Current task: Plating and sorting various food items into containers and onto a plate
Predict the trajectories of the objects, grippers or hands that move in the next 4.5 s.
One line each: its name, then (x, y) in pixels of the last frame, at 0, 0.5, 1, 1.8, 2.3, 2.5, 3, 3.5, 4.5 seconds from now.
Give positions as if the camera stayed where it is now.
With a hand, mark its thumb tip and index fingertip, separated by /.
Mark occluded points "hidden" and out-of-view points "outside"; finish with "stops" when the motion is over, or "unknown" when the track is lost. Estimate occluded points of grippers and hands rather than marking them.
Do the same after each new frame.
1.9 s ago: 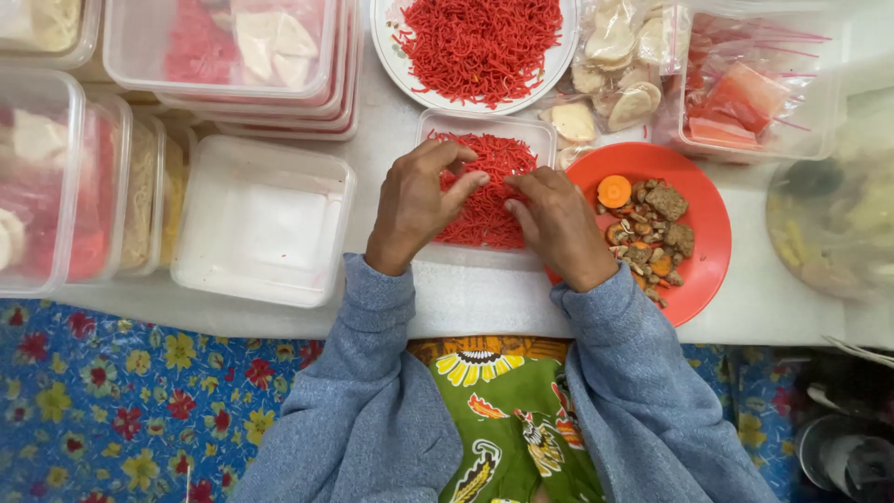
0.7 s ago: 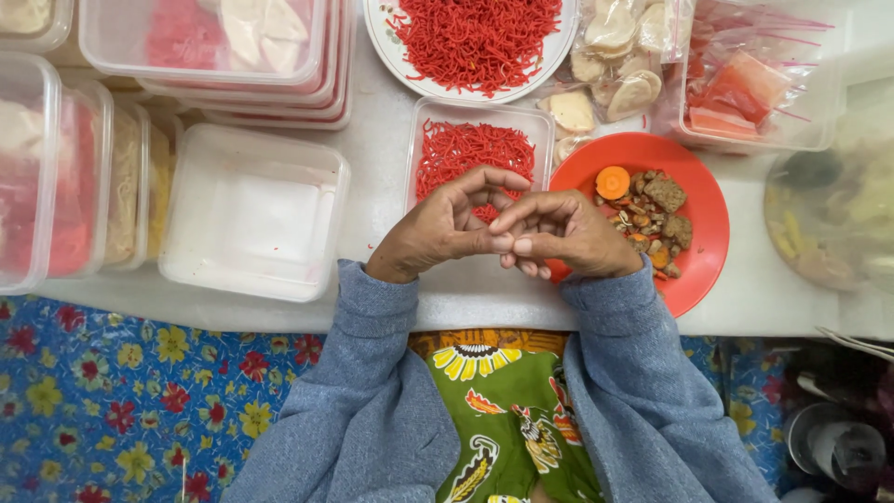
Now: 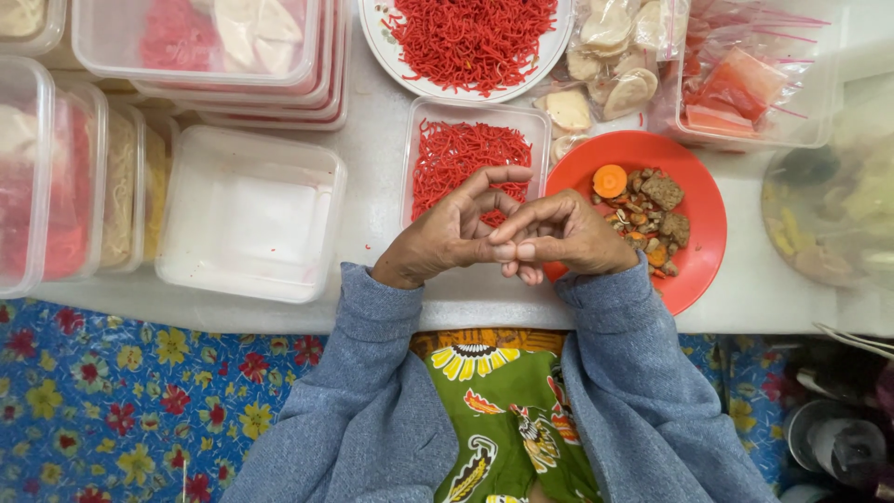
left hand: (518, 257)/(530, 173) (515, 256)/(521, 161) (512, 253)/(515, 160) (495, 196)/(502, 179) (492, 205)/(484, 167) (464, 168)/(471, 157) (450, 175)/(450, 166) (447, 187)/(456, 180) (437, 172)/(453, 160)
right hand: (519, 255)/(495, 241) (515, 253)/(495, 238) (510, 250)/(493, 232) (506, 200)/(501, 187) (501, 194)/(494, 194) (502, 178)/(494, 174) (497, 178)/(496, 174) (490, 188)/(488, 176) (490, 185)/(484, 169)

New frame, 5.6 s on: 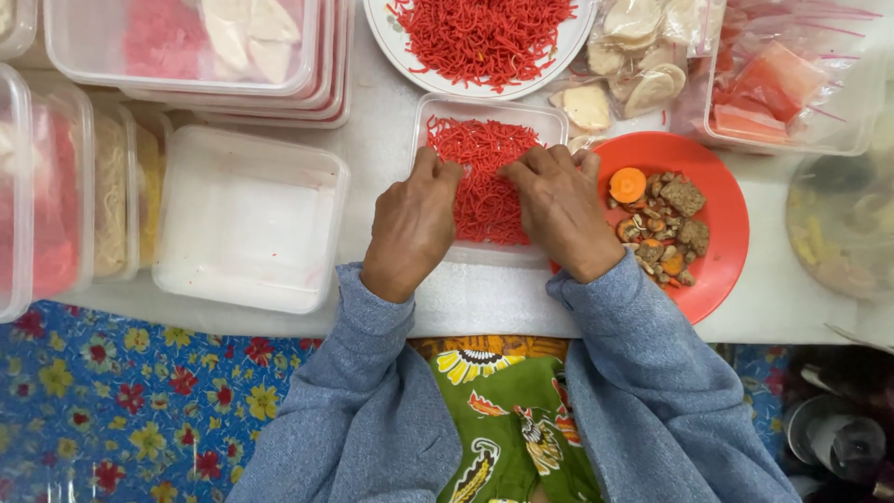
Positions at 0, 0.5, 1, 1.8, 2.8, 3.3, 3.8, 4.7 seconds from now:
left hand: (435, 200)/(455, 181) (435, 204)/(450, 186) (445, 208)/(467, 185) (433, 216)/(454, 199) (442, 225)/(459, 218) (438, 226)/(449, 220) (436, 214)/(455, 200) (435, 211)/(462, 198)
right hand: (523, 191)/(503, 179) (519, 189)/(490, 167) (514, 184)/(484, 179) (525, 201)/(500, 196) (523, 211)/(489, 196) (528, 207)/(494, 190) (524, 205)/(489, 184) (534, 191)/(523, 165)

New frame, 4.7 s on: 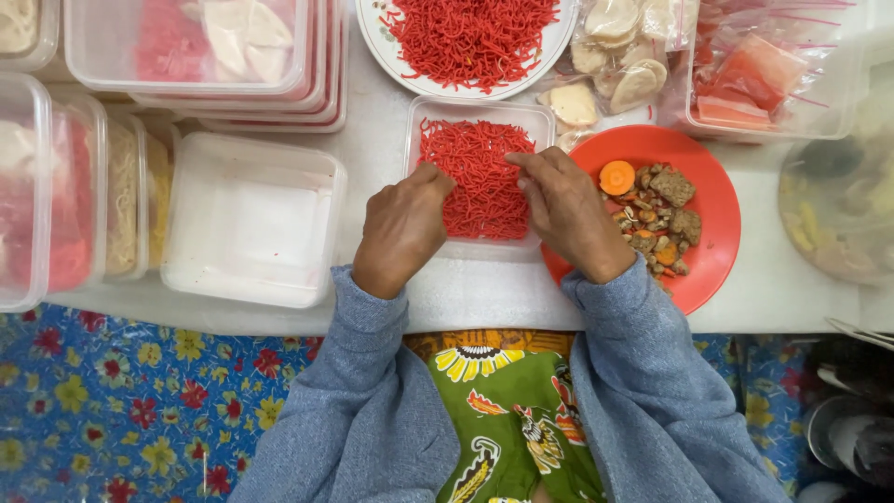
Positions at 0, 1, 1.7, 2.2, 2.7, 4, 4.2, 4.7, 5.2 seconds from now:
left hand: (426, 205)/(451, 193) (480, 181)/(499, 174) (489, 183)/(513, 168) (496, 169)/(524, 156) (489, 184)/(510, 175) (435, 207)/(458, 202) (443, 231)/(456, 231) (436, 229)/(444, 234) (420, 226)/(429, 231)
right hand: (519, 182)/(507, 158) (542, 172)/(528, 147) (546, 174)/(534, 149) (548, 173)/(535, 148) (548, 174)/(536, 151) (513, 202)/(503, 186) (506, 229)/(501, 219) (486, 229)/(485, 220) (482, 233)/(485, 222)

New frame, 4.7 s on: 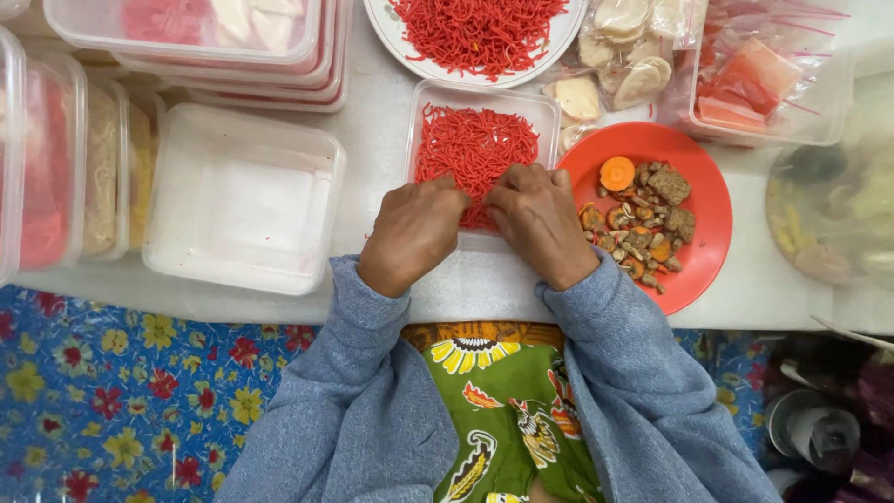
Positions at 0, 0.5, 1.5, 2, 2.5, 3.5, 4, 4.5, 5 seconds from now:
left hand: (441, 216)/(448, 222) (426, 212)/(434, 218) (434, 214)/(449, 213) (430, 195)/(452, 188) (439, 191)/(451, 188) (471, 161)/(491, 153) (468, 158)/(493, 146) (479, 160)/(508, 147) (476, 149)/(514, 133)
right hand: (490, 218)/(489, 209) (487, 222)/(490, 211) (492, 215)/(488, 192) (495, 199)/(488, 175) (501, 190)/(499, 174) (507, 201)/(500, 185) stops

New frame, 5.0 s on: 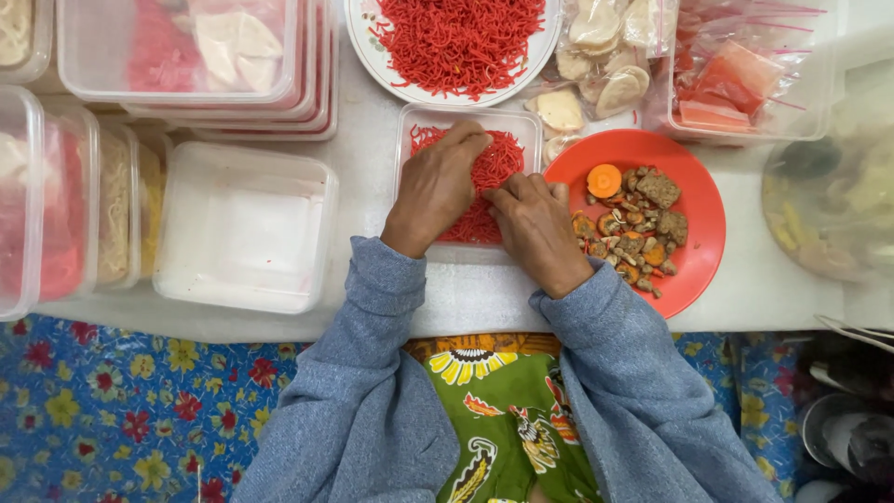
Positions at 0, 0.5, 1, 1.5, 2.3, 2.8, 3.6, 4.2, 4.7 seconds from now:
left hand: (456, 165)/(491, 148) (460, 173)/(489, 157) (433, 180)/(460, 158) (427, 182)/(446, 158) (429, 171)/(458, 152) (429, 176)/(453, 157) (422, 200)/(447, 194) (422, 215)/(439, 211) (424, 197)/(445, 189)

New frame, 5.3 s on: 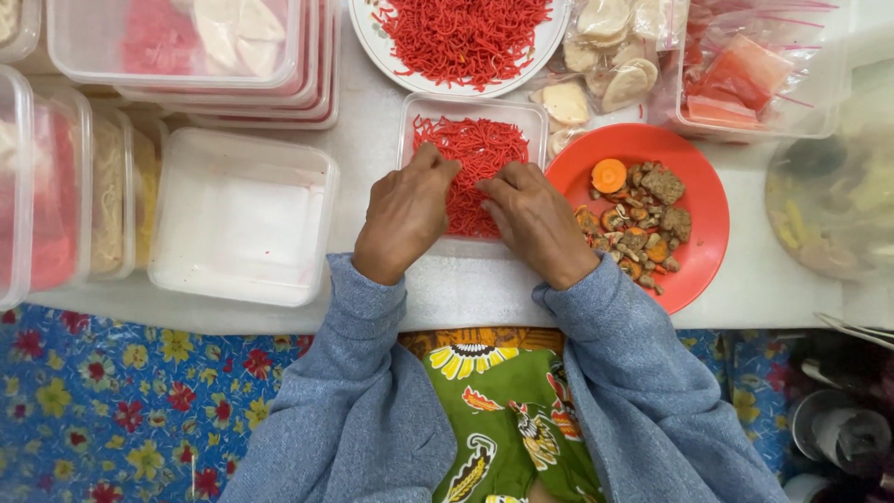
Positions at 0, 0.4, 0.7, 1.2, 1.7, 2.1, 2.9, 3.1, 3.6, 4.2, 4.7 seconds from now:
left hand: (427, 195)/(454, 183) (422, 214)/(448, 210) (418, 213)/(444, 205) (441, 216)/(466, 215) (456, 215)/(481, 218) (441, 212)/(465, 211) (423, 194)/(441, 179) (422, 188)/(440, 173) (419, 168)/(441, 143) (429, 170)/(454, 150) (443, 164)/(469, 145)
right hand: (486, 204)/(479, 189) (477, 214)/(473, 196) (480, 205)/(475, 191) (489, 201)/(482, 186) (495, 199)/(489, 187) (494, 211)/(487, 192) (485, 217)/(478, 203) (485, 218)/(477, 202) (484, 216)/(480, 204) stops

